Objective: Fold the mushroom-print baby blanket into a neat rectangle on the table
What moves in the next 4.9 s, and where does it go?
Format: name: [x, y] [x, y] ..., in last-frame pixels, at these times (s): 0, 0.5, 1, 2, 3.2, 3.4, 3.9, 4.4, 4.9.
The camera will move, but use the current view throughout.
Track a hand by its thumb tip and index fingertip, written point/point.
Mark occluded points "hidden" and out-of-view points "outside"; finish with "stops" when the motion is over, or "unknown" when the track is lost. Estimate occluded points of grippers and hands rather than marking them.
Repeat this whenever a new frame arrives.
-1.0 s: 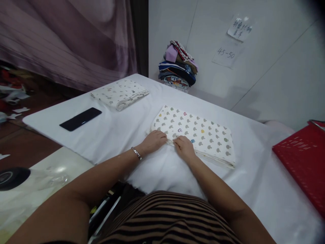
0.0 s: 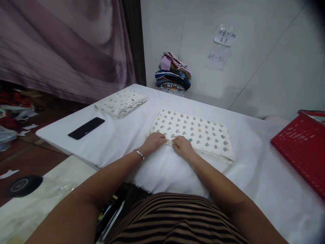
white mushroom-print baby blanket: [191, 134] [191, 134] [191, 132] [186, 129] [185, 128] [185, 128] [187, 130] [188, 132] [190, 132]
right hand: [174, 144]/[171, 142] [173, 142]/[172, 142] [173, 142]/[172, 143] [238, 156]/[235, 159] [228, 155]/[233, 159] [228, 156]/[233, 160] [229, 157]/[233, 162] [227, 158]/[232, 162] [229, 158]/[234, 163]

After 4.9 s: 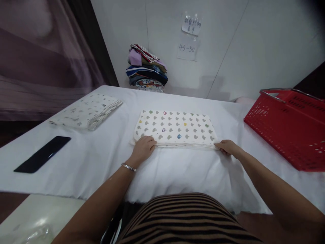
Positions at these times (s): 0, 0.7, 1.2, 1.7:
left hand: [154, 144]/[156, 145] [165, 143]/[164, 145] [164, 144]/[163, 146] [162, 145]/[162, 147]
right hand: [215, 144]/[220, 148] [176, 143]/[175, 145] stops

